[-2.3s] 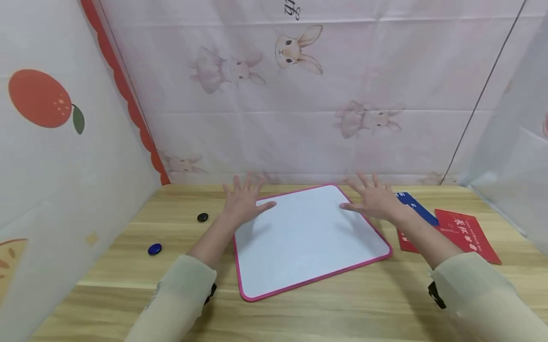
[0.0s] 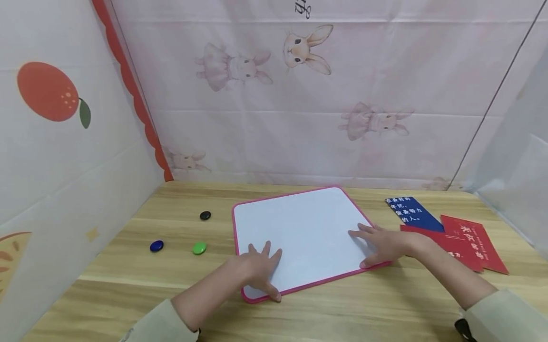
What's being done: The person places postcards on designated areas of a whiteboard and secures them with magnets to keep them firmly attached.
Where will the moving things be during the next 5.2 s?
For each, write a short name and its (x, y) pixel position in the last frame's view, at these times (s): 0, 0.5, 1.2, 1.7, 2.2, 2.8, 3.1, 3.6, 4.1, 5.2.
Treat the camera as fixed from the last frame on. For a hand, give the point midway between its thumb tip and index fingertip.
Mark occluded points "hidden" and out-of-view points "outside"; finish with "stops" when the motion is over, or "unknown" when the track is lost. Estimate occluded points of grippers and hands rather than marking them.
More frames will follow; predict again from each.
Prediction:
left hand: (276, 274) (276, 272) (272, 265) (270, 261) unknown
right hand: (350, 249) (351, 250) (351, 255) (350, 257) (348, 261) (347, 265) (347, 266) (348, 268) (349, 269) (383, 220)

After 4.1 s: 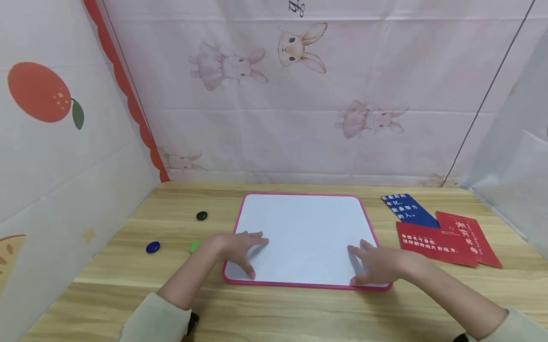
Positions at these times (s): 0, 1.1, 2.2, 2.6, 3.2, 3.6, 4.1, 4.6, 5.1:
red postcard with two lines of small text: (435, 243) (435, 243) (435, 243) (438, 244) (438, 244) (441, 245) (438, 245) (427, 234) (416, 224)
left hand: (259, 257) (244, 241) unknown
right hand: (346, 266) (379, 217) (426, 228) (427, 236) (429, 241) (434, 234) (441, 227) (435, 219) (426, 213)

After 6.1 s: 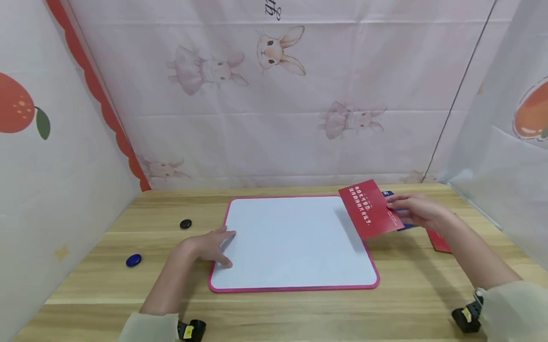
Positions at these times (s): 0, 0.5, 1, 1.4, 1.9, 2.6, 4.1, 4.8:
red postcard with two lines of small text: (371, 209) (358, 212) (346, 213) (339, 216) (333, 220) (332, 225) stops
right hand: (381, 202) (368, 205) (356, 207) (351, 209) (344, 213) (342, 222) (340, 227) (341, 227)

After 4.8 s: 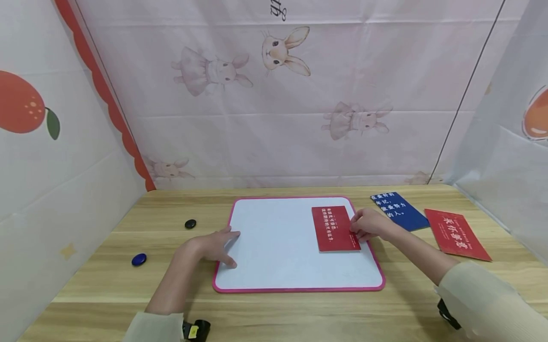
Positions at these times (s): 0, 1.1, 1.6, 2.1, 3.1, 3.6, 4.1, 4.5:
right hand: (346, 228) (346, 220) (351, 218) (359, 235) (360, 242) stops

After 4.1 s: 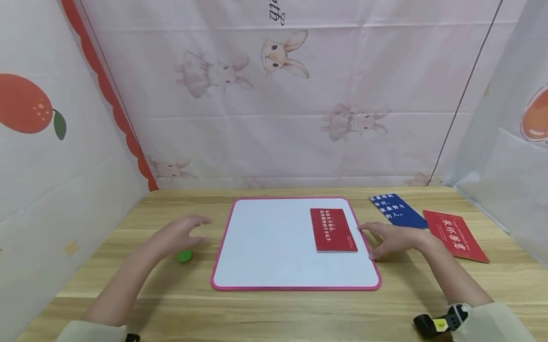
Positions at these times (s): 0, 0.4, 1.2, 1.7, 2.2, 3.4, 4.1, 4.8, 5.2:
green round magnet: (185, 256) (185, 256) (187, 255) (196, 248) (213, 237) (245, 218) (268, 212) (287, 207) (296, 205)
left hand: (206, 233) (189, 254) (187, 258) (196, 251) (212, 242) (245, 223) (268, 218) (286, 213) (296, 211)

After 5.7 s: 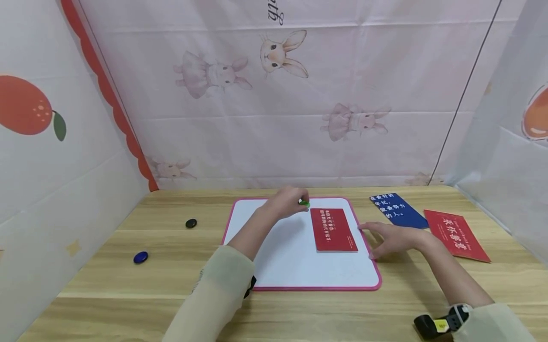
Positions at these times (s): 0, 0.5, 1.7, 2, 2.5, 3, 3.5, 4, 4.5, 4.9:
green round magnet: (305, 202) (312, 203) (327, 206) stops
left hand: (304, 208) (311, 207) (326, 210) (327, 210) (327, 211) (322, 207) (306, 192) (280, 193) (261, 201) (243, 198)

